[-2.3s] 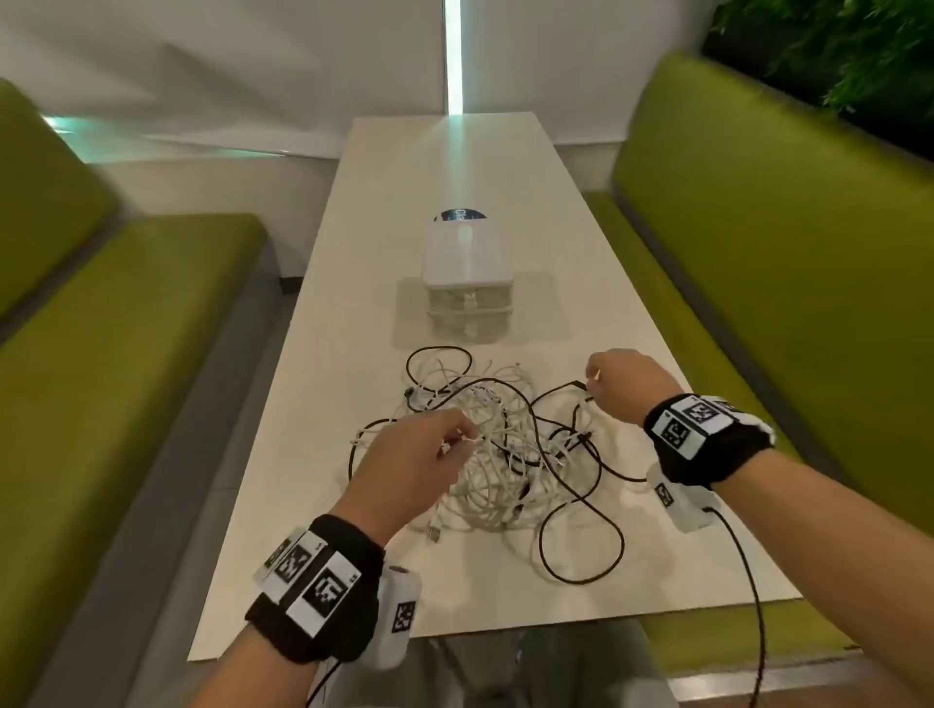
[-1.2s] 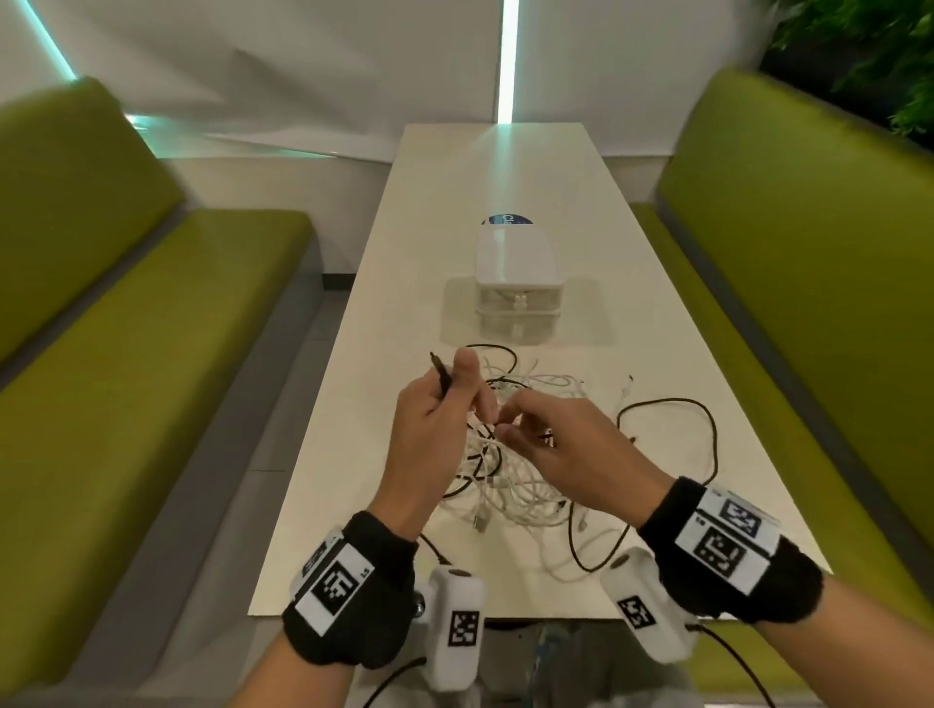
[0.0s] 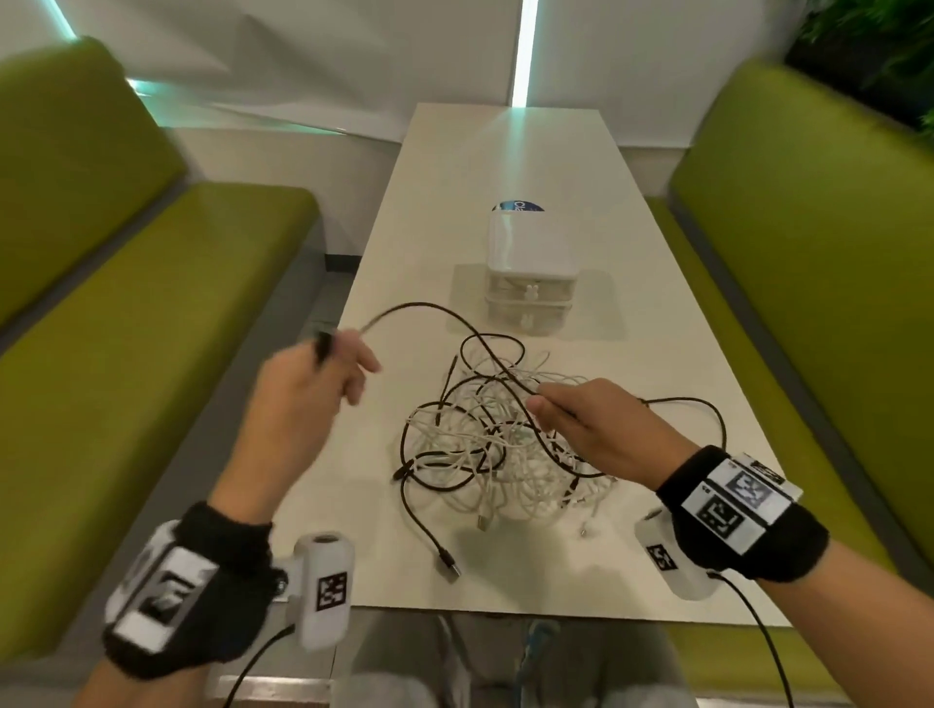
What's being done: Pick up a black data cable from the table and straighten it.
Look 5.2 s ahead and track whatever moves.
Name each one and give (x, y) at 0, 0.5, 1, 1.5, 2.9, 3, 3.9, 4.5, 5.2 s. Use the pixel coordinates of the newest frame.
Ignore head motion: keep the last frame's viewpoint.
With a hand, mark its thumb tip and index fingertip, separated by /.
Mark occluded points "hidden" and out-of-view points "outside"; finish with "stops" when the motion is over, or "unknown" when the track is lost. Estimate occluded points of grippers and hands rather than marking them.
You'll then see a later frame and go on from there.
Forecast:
black data cable: (460, 321) (497, 322) (488, 375) (477, 394) (518, 416) (520, 413) (523, 421) (473, 359) (495, 338)
left hand: (349, 325)/(375, 372) (468, 370)/(465, 343) (478, 364)/(480, 384) (480, 377)/(480, 375) (545, 411)/(545, 408) (544, 407)/(534, 419) (547, 417)/(534, 428) (463, 350)/(478, 367) (465, 313)/(487, 348)
right hand: (528, 400)/(552, 425) (543, 397)/(569, 416) (526, 393)/(557, 404) (537, 402)/(567, 418) (531, 416)/(534, 419) (533, 421)/(544, 424) (539, 414)/(571, 428) (560, 373)/(555, 383) (550, 369)/(558, 385)

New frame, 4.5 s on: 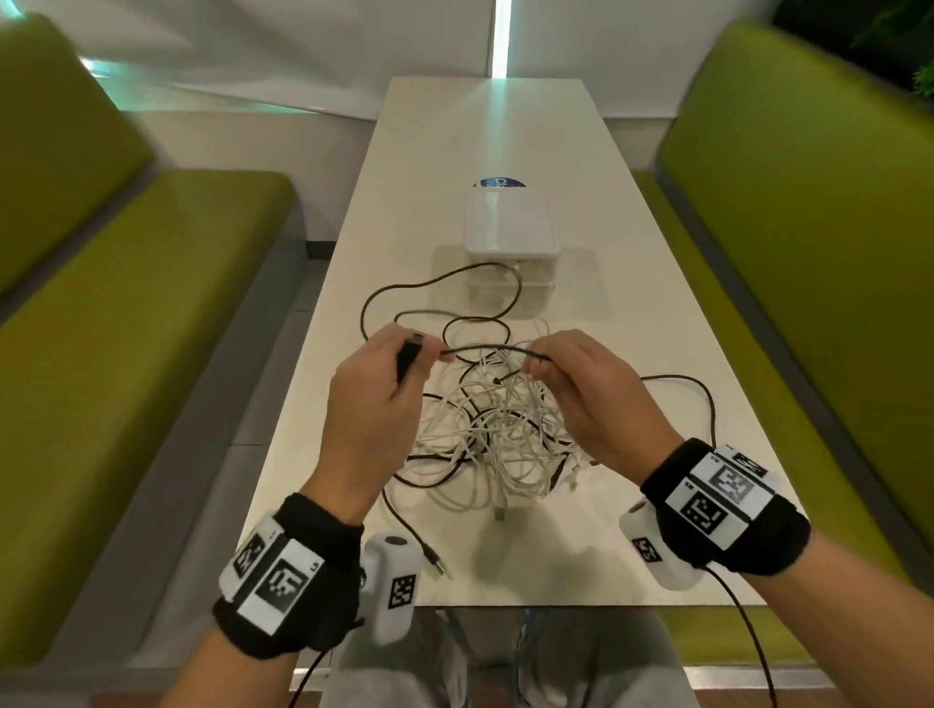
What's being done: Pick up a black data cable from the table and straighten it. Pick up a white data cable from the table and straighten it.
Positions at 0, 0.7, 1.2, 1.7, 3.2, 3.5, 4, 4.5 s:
black data cable: (445, 347) (464, 325) (488, 321) (471, 487) (390, 438) (384, 470) (445, 519) (481, 484)
left hand: (432, 338)/(450, 356) (422, 299)/(451, 337) (491, 347)/(492, 314) (433, 353)/(454, 380) (238, 210)/(313, 281) outside/(178, 152) (216, 135)/(369, 250) (251, 190)/(386, 281)
right hand: (538, 359)/(535, 369) (527, 355)/(538, 371) (537, 356)/(544, 374) (518, 587)/(530, 599) (465, 510)/(445, 505) (557, 644)/(543, 644) outside (513, 655)/(518, 661)

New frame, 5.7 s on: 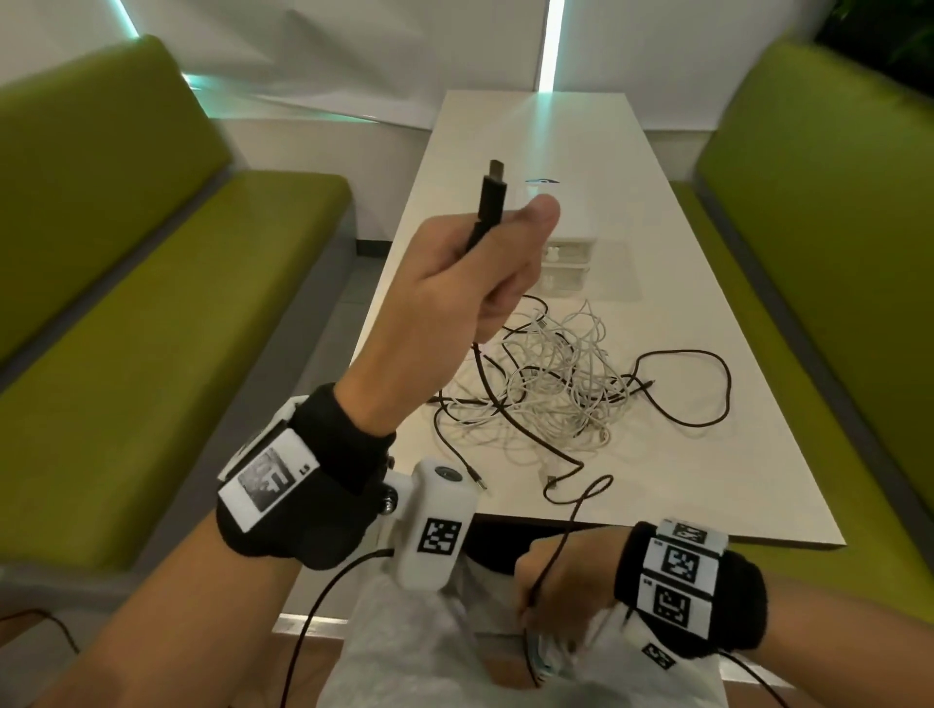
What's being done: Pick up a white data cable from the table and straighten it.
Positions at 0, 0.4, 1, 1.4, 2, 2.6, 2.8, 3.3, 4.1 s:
black data cable: (533, 435) (556, 416) (539, 415) (523, 433) (467, 420) (505, 436) (507, 437) (492, 432) (498, 405)
black data cable: (444, 416) (444, 416) (444, 416) (444, 416) (444, 404) (519, 279) (530, 279) (490, 332) (522, 306)
left hand: (548, 214)/(485, 277) (540, 222)/(476, 284) (544, 241)/(485, 290) (571, 225)/(521, 293) (499, 257)/(464, 321) (530, 296)/(535, 335) (540, 293)/(528, 315) (501, 263)/(509, 299) (504, 248)/(520, 261)
right hand: (534, 626)/(549, 630) (544, 575)/(541, 540) (520, 542)/(561, 558) (579, 558)/(608, 574) (462, 472)/(481, 457) (532, 291)/(528, 286) (545, 303)/(531, 318) (470, 366)/(487, 391) (515, 251)/(515, 280)

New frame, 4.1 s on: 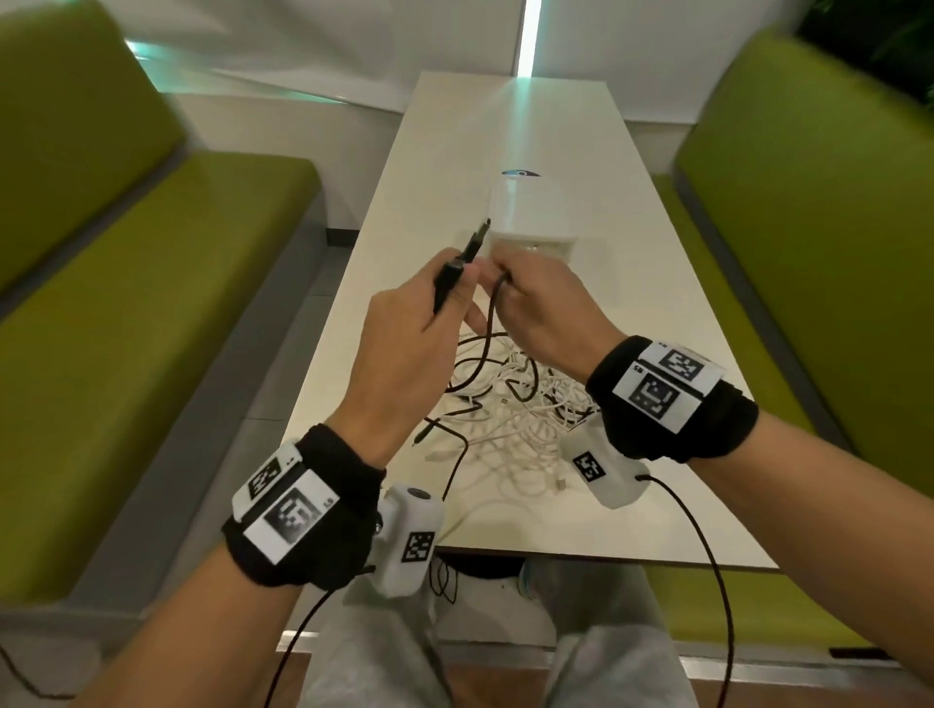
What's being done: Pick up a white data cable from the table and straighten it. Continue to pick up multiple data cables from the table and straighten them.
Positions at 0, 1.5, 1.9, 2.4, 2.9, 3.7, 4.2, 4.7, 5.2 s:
black data cable: (463, 445) (418, 402) (468, 468) (428, 428) (367, 402) (407, 486) (445, 460) (443, 452) (425, 465)
black data cable: (489, 336) (471, 284) (455, 292) (466, 288) (406, 250) (500, 470) (482, 438) (470, 438) (441, 460)
tangle of white and black cables: (522, 409) (522, 409) (522, 409) (522, 409) (522, 409) (522, 409) (522, 409) (522, 409) (528, 384)
left hand: (470, 260)/(489, 274) (361, 180)/(401, 221) (508, 341)/(536, 305) (425, 220)/(453, 236) (228, 149)/(290, 146) (493, 349)/(493, 391) (449, 250)/(485, 308) (436, 248)/(419, 326) (455, 303)/(401, 355)
right hand: (485, 259)/(486, 292) (485, 363)/(496, 408) (499, 352)/(505, 384) (493, 352)/(513, 391) (502, 316)/(493, 379) (566, 554)/(526, 536) (500, 430)/(498, 443) (516, 456)/(437, 429) (529, 380)/(500, 334)

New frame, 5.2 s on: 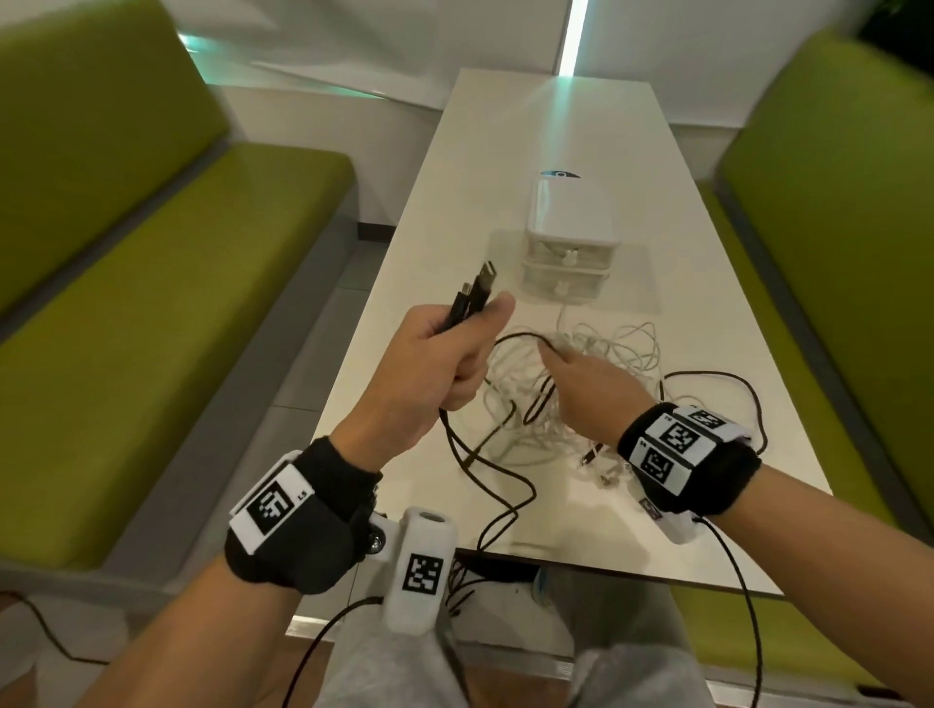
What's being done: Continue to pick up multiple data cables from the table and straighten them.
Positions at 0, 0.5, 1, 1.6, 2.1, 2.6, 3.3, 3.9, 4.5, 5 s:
black data cable: (470, 470) (455, 477) (454, 494) (454, 504) (462, 505) (461, 505) (474, 490) (457, 460) (404, 421) (384, 463)
black data cable: (504, 470) (483, 477) (478, 496) (469, 511) (469, 512) (466, 512) (477, 494) (469, 465) (406, 428) (385, 467)
white data cable: hidden hidden hidden hidden hidden (582, 447) (558, 339) (495, 386) (436, 347) (477, 358)
tangle of white and black cables: (572, 391) (589, 374) (580, 391) stops
left hand: (508, 305)/(450, 356) (488, 311)/(463, 370) (509, 353)/(498, 394) (518, 357)/(502, 395) (544, 356)/(527, 398) (550, 372)/(491, 411) (551, 329)/(571, 342) (451, 290)/(468, 351) (338, 244)/(368, 308) (475, 308)/(419, 340)
right hand: (565, 386)/(537, 337) (498, 326)/(480, 348) (468, 320)/(451, 294) (482, 339)/(475, 327) (521, 347)/(509, 341) (581, 455)/(604, 462) (549, 302)/(541, 351) (505, 413)/(491, 395) (531, 382)/(530, 328) (522, 346)/(519, 351)

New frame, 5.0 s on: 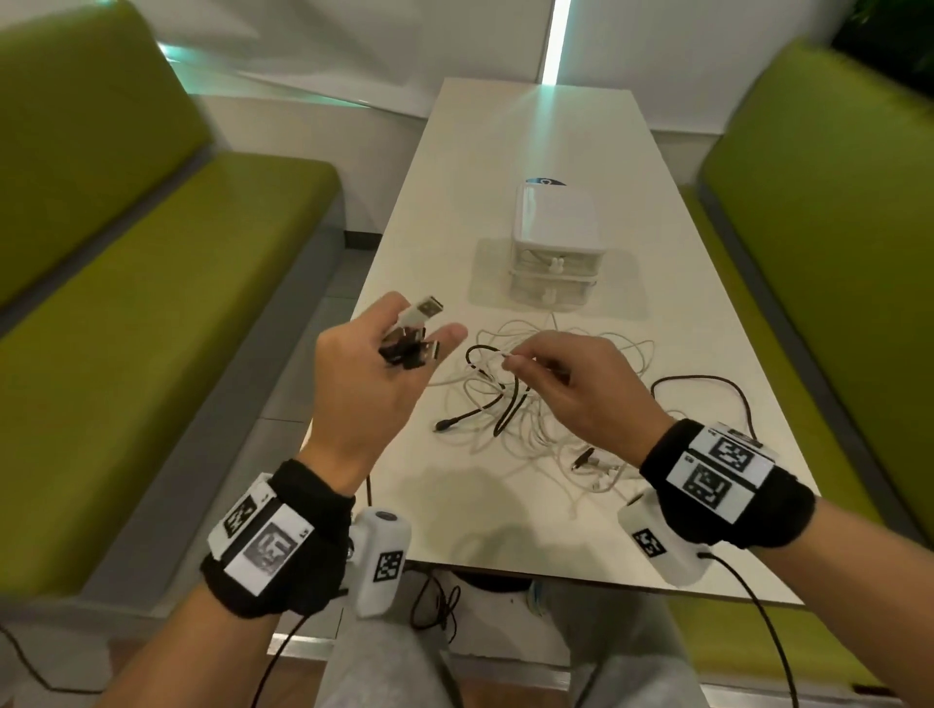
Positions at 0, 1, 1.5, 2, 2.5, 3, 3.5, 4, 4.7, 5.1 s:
black data cable: (369, 485) (440, 349) (401, 451) (482, 368) (437, 468) (427, 496) (427, 488) (393, 455) (441, 463) (435, 463)
black data cable: (371, 489) (452, 338) (417, 451) (488, 365) (448, 469) (430, 500) (432, 491) (403, 455) (460, 467) (461, 467)
white data cable: (464, 372) (501, 360) (498, 351) (517, 327) (518, 328) (508, 318) (523, 378) (491, 355) (514, 502) (476, 506)
left hand: (461, 322)/(403, 356) (468, 326)/(490, 317) (476, 298)/(450, 354) (478, 342)/(503, 257) (480, 309)/(501, 335) (455, 316)/(464, 287) (507, 385)/(502, 396) (438, 289)/(457, 320) (462, 278)/(506, 329) (459, 271)/(507, 325)
right hand: (510, 358)/(507, 363) (528, 370)/(540, 390) (551, 384)/(573, 406) (540, 369)/(558, 393) (551, 366)/(568, 390) (544, 349)/(558, 379) (529, 387)/(549, 399) (511, 434)/(510, 461) (478, 465)/(479, 396) (505, 465)/(476, 445)

